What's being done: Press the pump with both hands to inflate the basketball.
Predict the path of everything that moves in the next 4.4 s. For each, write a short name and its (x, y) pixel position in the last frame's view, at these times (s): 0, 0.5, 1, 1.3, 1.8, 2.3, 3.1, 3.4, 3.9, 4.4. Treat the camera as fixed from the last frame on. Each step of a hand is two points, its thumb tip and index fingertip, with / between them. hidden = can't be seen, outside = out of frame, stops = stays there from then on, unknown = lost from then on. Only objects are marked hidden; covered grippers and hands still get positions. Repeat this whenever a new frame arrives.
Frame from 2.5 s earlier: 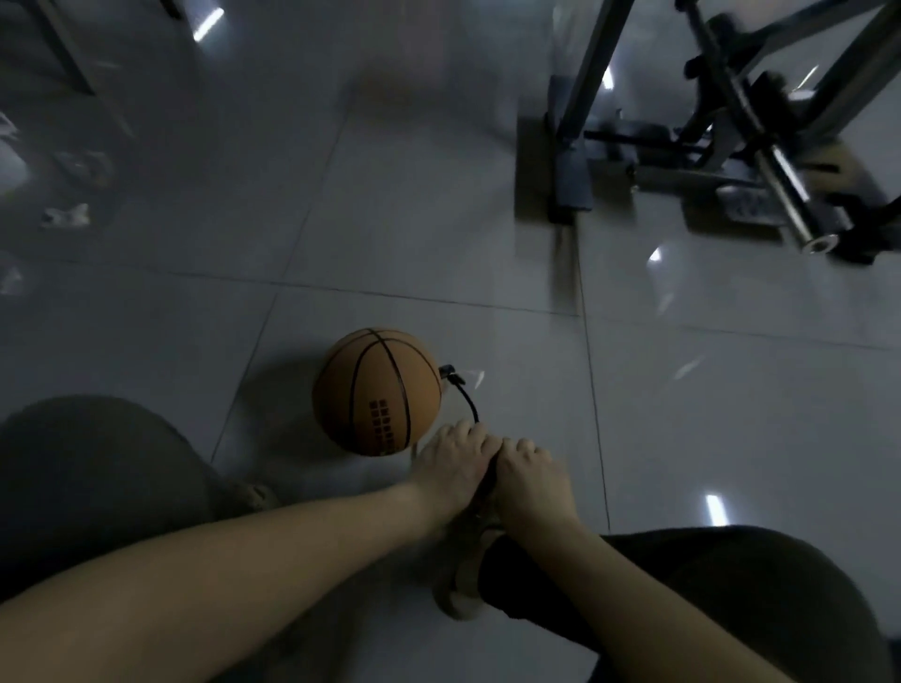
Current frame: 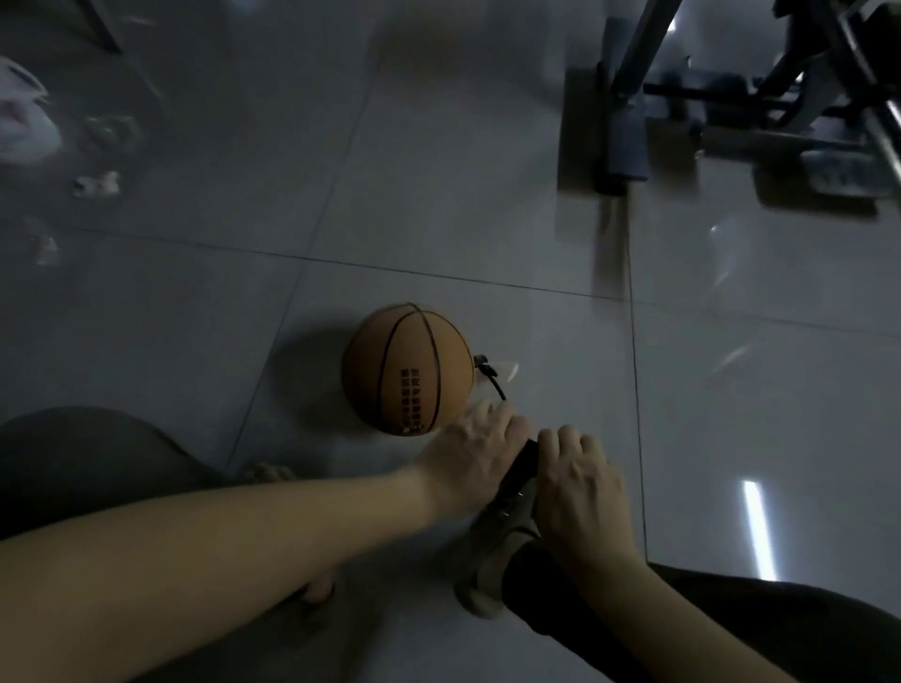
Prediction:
black air pump with hose: (517, 476) (510, 500) (529, 509) (524, 496) (514, 482) (524, 482) (526, 480) (511, 496) (517, 487) (530, 493)
left hand: (513, 446)/(510, 436) (501, 471)/(505, 462) (547, 437)/(534, 423) (535, 464)/(519, 449) (507, 465)/(505, 452) (516, 449)/(522, 440) (516, 464)/(516, 450) (504, 482)/(502, 472) (506, 437)/(522, 430) (529, 458)/(526, 454)
right hand: (542, 471)/(544, 466) (530, 495)/(530, 477) (567, 436)/(583, 437) (558, 485)/(558, 477) (527, 472)/(532, 458) (551, 466)/(545, 450) (547, 489)/(548, 482) (532, 503)/(532, 491) (555, 463)/(554, 449) (566, 495)/(564, 483)

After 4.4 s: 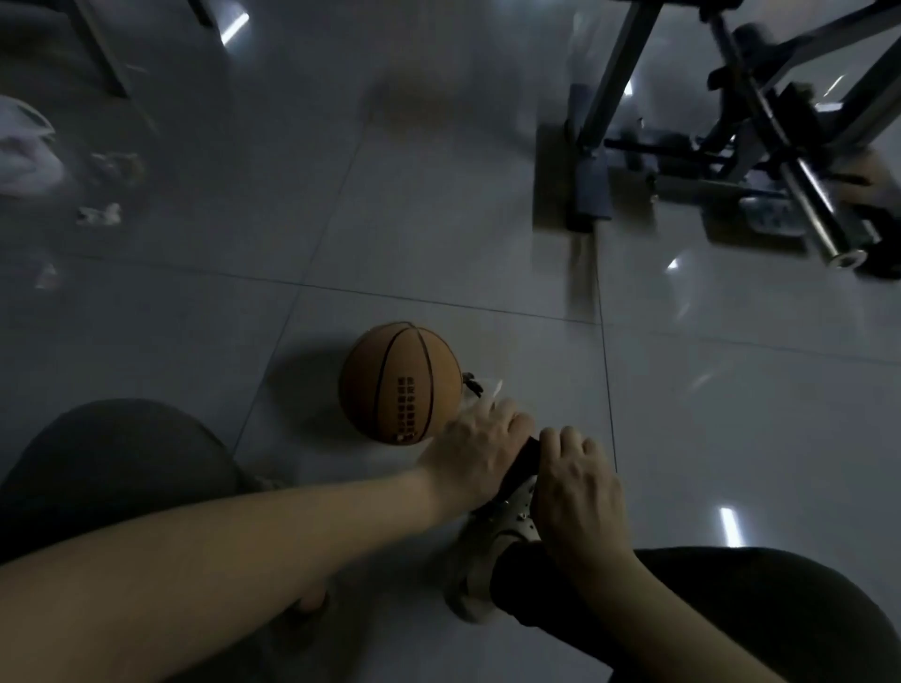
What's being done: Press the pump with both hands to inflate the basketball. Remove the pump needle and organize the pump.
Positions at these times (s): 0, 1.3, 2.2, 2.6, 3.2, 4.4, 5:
orange basketball: (400, 382) (402, 390) (366, 457) (362, 450) (356, 469) (359, 447) (357, 450)
black air pump with hose: (518, 475) (499, 488) stops
left hand: (516, 445)/(513, 442) (437, 396)/(436, 353) (366, 468)/(329, 403) (357, 471)/(322, 412) (400, 427)/(378, 392) (422, 397)/(415, 393) (420, 404)/(419, 400)
right hand: (549, 476)/(546, 466) (503, 405)/(502, 403) (388, 458)/(395, 436) (378, 466)/(401, 452) (434, 385)/(435, 393) (415, 386)/(421, 407) (422, 397)/(427, 403)

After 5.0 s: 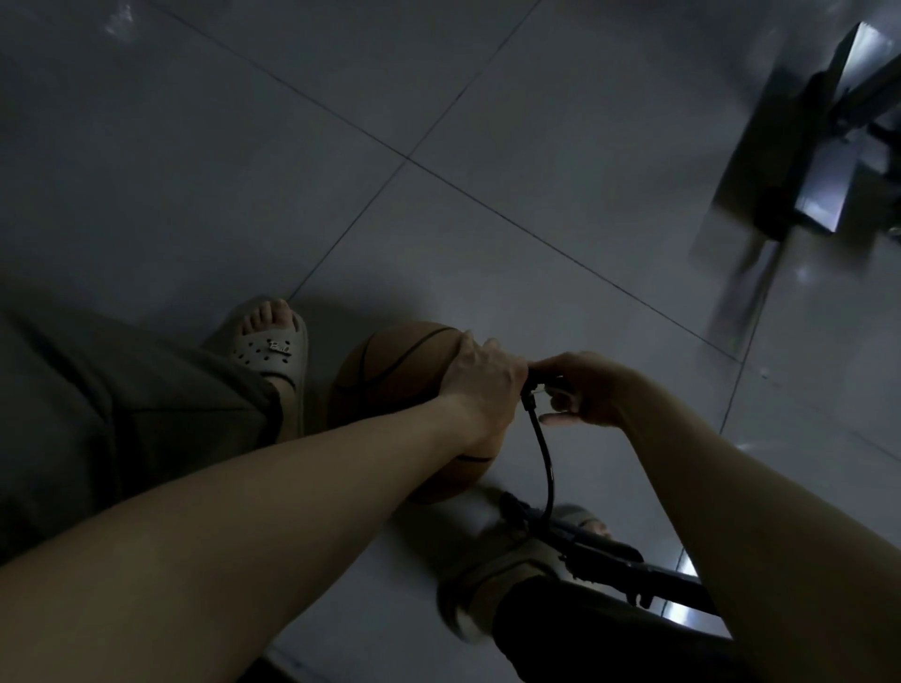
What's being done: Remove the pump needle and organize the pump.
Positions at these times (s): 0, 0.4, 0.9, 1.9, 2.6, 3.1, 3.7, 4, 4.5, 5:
black air pump with hose: (591, 555) (591, 555) (591, 555) (591, 555) (591, 555) (591, 555) (591, 555) (566, 537) (601, 552) (629, 590)
thin metal inflation needle: hidden hidden (478, 355) (478, 364) (498, 356) (506, 384) (624, 405) (696, 358) (767, 372) (691, 458)
left hand: (514, 379)/(513, 371) (498, 366)/(486, 357) (483, 353)/(477, 334) (470, 348)/(481, 346) (468, 329)/(478, 328) (440, 425)/(451, 328) (574, 404)/(560, 373) (588, 440)/(564, 415) (621, 403)/(607, 402) (602, 471)/(590, 450)
right hand: (525, 376)/(530, 386) (522, 357)/(535, 364) (495, 367)/(491, 342) (470, 382)/(472, 404) (506, 350)/(496, 371) (525, 365)/(519, 375) (633, 406)/(630, 415) (696, 366)/(682, 365) (770, 388)/(745, 384) (703, 464)/(690, 451)

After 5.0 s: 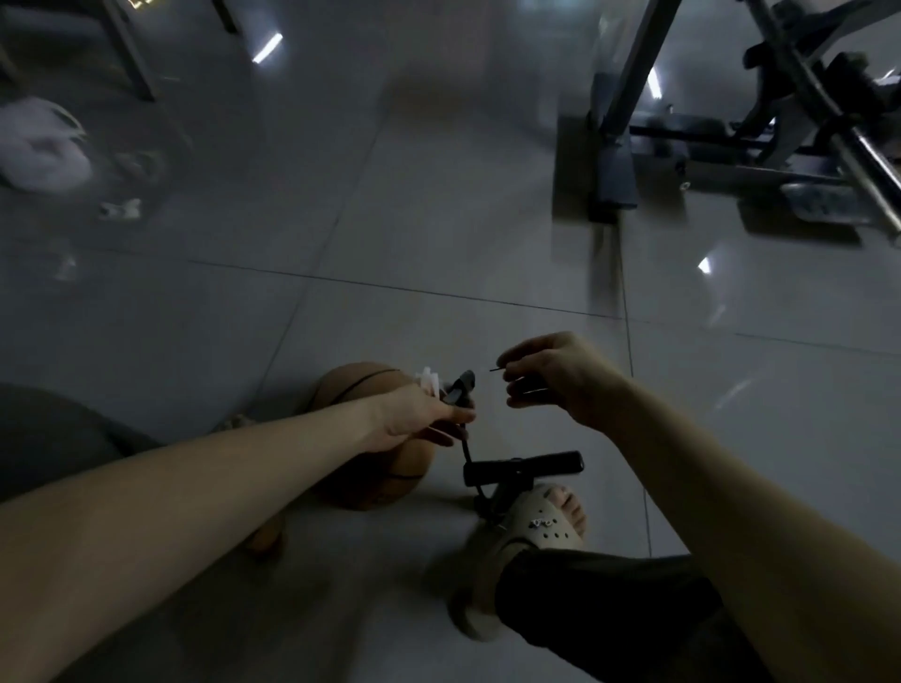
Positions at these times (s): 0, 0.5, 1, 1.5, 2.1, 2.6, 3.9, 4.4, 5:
thin metal inflation needle: (497, 369) (484, 364) (491, 371) (499, 359) (507, 350) (505, 361) (507, 366) stops
left hand: (475, 414)/(473, 409) (487, 390)/(489, 381) (481, 392)/(486, 392) (475, 370)/(481, 371) (481, 366)/(494, 371) (490, 384)/(494, 379) (495, 381)/(500, 372) stops
right hand: (513, 371)/(503, 368) (497, 362)/(493, 364) (501, 367)/(496, 366) (508, 361)/(503, 358) (524, 341)/(511, 340) (520, 348)/(512, 348) (518, 354)/(509, 358) (518, 355)/(511, 359) (511, 354)/(513, 370)

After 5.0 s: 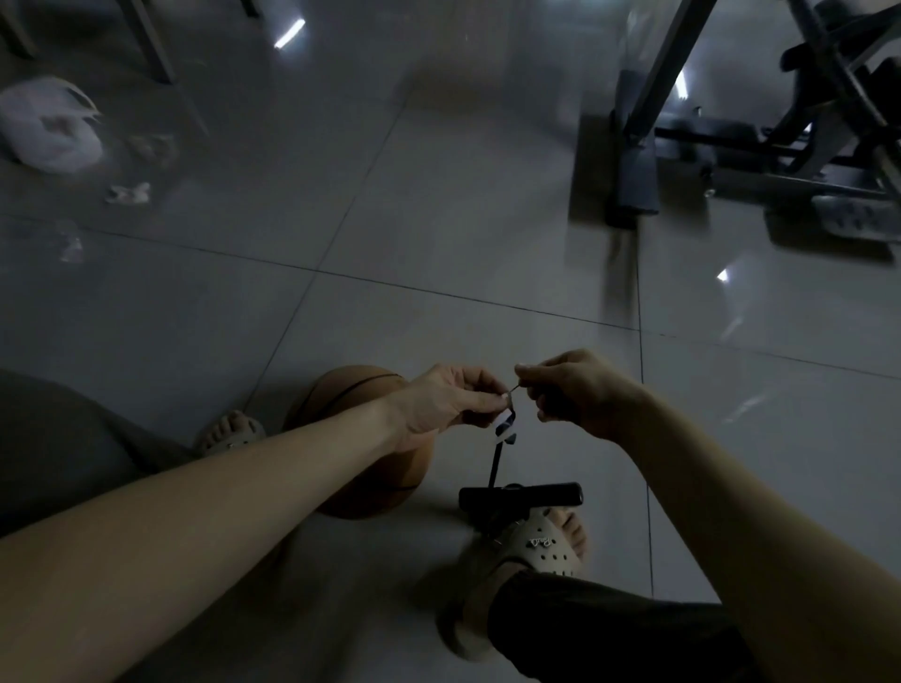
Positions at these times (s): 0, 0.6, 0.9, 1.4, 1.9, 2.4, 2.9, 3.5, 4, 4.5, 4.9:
thin metal inflation needle: (514, 387) (509, 391) (511, 387) (507, 389) (515, 383) hidden hidden (508, 376) (504, 376) (497, 389) (458, 370)
left hand: (503, 403)/(509, 397) (500, 411)/(505, 401) (503, 402)/(505, 398) (498, 403)/(501, 400) (502, 391)/(499, 386) (502, 390)/(499, 383) (497, 382)/(498, 382) (491, 380)/(496, 380) (490, 375)/(493, 378) (493, 387)/(495, 391) (454, 372)/(459, 381)
right hand: (518, 372)/(519, 389) (508, 371)/(506, 388) (510, 372)/(509, 390) (511, 370)/(507, 385) (521, 365)/(517, 380) (521, 359)/(517, 375) (524, 354)/(523, 372) (518, 357)/(518, 377) (516, 367)/(510, 380) (504, 384)/(501, 397) (516, 510)/(511, 474)

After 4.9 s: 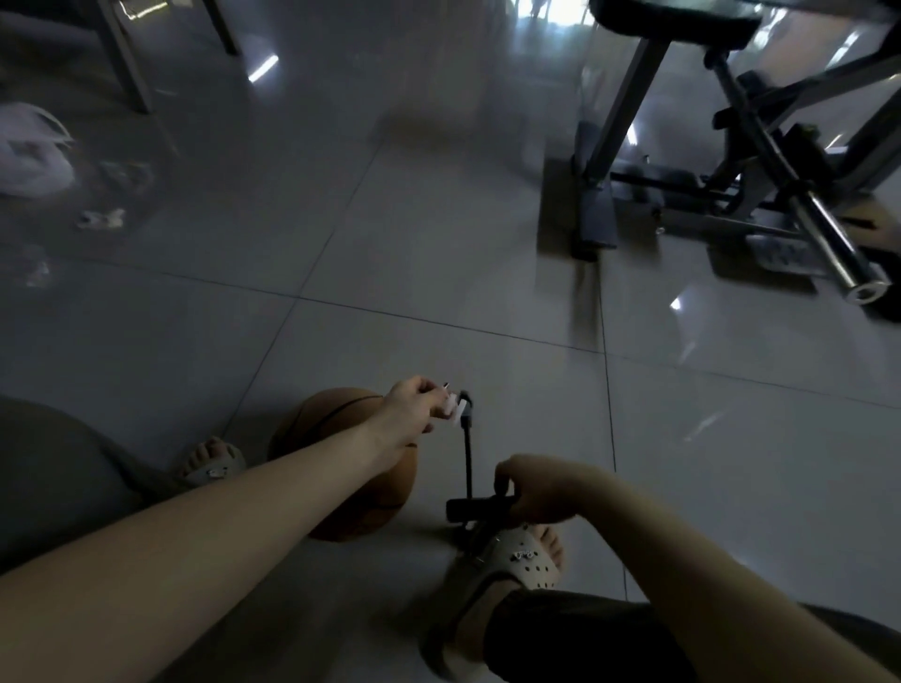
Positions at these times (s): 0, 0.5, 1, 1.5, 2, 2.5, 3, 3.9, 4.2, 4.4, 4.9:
black air pump with hose: (489, 518) (494, 496) (473, 471) (464, 406) (451, 422) (440, 380) (466, 359) (482, 381) (487, 386) stops
thin metal inflation needle: (445, 387) hidden hidden hidden (467, 279) (460, 211) (458, 228) (582, 227) (550, 241) (528, 251) (477, 213)
left hand: (441, 389)/(445, 398) (431, 388)/(438, 399) (473, 377)/(479, 385) (485, 278)/(476, 305) (490, 359)/(487, 368) (492, 305)/(489, 312) (487, 291)/(484, 305) (484, 301)/(484, 306) (476, 229)/(471, 230) (469, 234)/(468, 254) (428, 211)/(423, 240)
right hand: (503, 517)/(496, 485) (512, 473)/(520, 463) (490, 446)/(490, 418) (533, 295)/(524, 305) (498, 272)/(518, 311) (555, 261)/(527, 260) (501, 247)/(485, 265) (486, 231)/(485, 283) (452, 262)/(455, 294) (444, 269)/(433, 287) (441, 327)/(445, 318)

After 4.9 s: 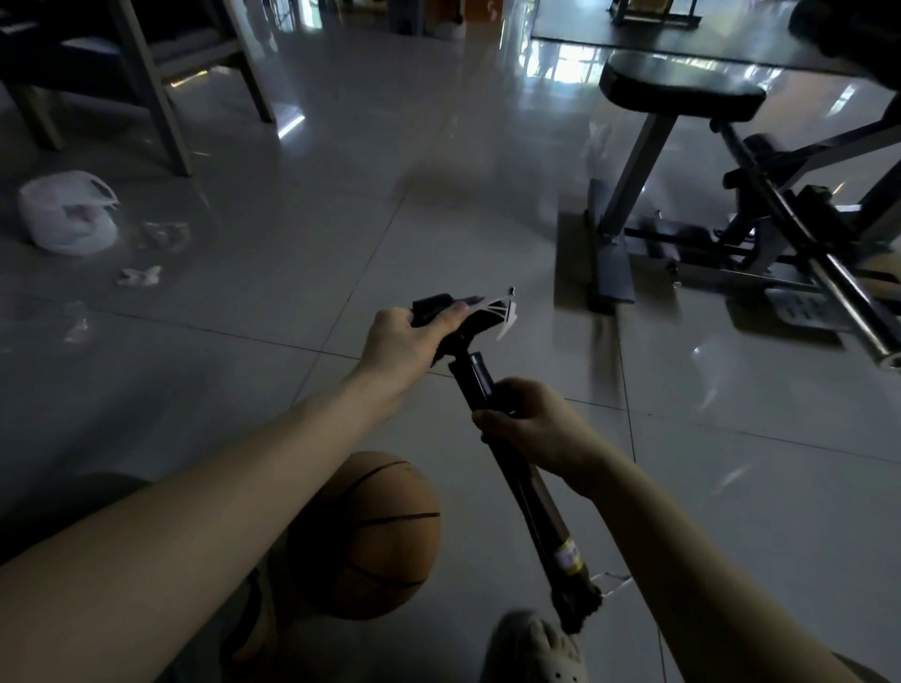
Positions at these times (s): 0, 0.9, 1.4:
black air pump with hose: (521, 476) (472, 497) (491, 578)
thin metal inflation needle: (510, 303) (518, 380) (540, 472)
left hand: (463, 302)/(456, 326) (481, 402)/(459, 380) (510, 503)/(504, 491)
right hand: (475, 412)/(477, 400) (463, 490)/(479, 481) (494, 560)/(494, 562)

